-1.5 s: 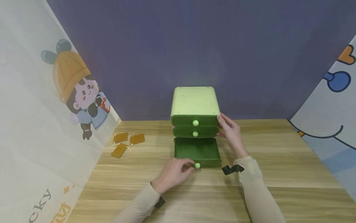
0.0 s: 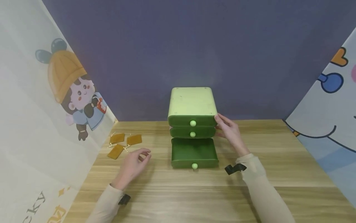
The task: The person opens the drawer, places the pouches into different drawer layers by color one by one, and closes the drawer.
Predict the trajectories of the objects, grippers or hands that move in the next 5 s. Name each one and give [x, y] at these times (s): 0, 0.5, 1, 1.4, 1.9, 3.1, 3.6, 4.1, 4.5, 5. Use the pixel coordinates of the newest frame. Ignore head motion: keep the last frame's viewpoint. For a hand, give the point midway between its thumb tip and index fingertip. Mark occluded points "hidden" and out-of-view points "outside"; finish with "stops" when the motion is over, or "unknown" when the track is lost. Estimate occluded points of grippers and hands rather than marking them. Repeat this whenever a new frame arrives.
orange drawstring pouch: [116, 152] [116, 152] [116, 152] [116, 152] [117, 151] [118, 153] [119, 149] [126, 146] [133, 145] [138, 145]
left hand: [151, 155] [132, 150] [120, 149] [114, 149] [112, 154] [113, 158] [115, 153] [122, 151] [130, 150] [134, 150]

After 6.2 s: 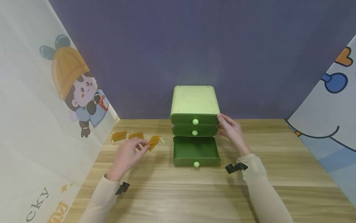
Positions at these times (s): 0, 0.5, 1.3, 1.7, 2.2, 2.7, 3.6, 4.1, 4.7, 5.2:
orange drawstring pouch: [154, 142] [156, 143] [167, 144] [176, 146] [184, 146] [189, 146] [192, 146] [188, 152] stops
left hand: [150, 147] [152, 147] [164, 148] [173, 149] [182, 148] [187, 149] [190, 147] [187, 147] [177, 147] [169, 147]

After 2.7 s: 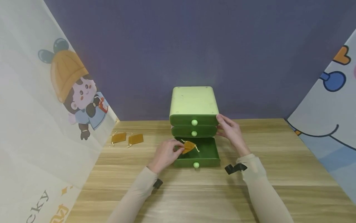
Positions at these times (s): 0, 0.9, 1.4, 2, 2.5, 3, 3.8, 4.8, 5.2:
left hand: [186, 150] [190, 148] [186, 147] [177, 148] [169, 148] [158, 145] [139, 139] [135, 140] [135, 140]

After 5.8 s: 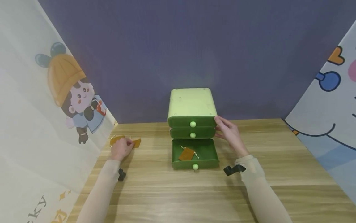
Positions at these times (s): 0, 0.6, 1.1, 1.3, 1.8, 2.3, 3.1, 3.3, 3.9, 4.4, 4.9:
orange drawstring pouch: [135, 143] [136, 143] [137, 143] [137, 143] [139, 143] [140, 144] [146, 144] [147, 144] [148, 145] stops
left hand: [133, 145] [134, 144] [135, 144] [135, 144] [137, 144] [138, 145] [144, 146] [145, 146] [146, 147] stops

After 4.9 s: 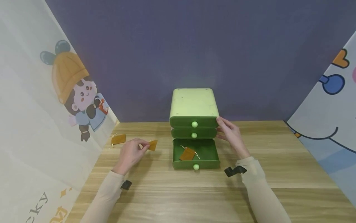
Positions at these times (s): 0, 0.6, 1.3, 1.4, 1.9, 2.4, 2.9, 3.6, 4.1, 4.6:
orange drawstring pouch: [152, 146] [157, 146] [166, 147] [167, 146] [174, 147] [180, 150] [185, 149] [189, 149] stops
left hand: [150, 147] [155, 148] [164, 148] [165, 148] [172, 149] [177, 151] [183, 151] [186, 150] stops

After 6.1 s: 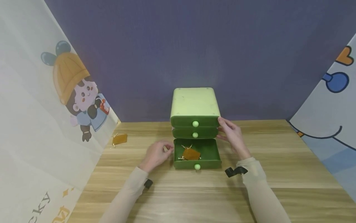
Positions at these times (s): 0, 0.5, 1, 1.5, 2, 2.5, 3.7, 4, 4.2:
left hand: [174, 150] [168, 151] [157, 152] [148, 152] [137, 146] [123, 144] [117, 141] stops

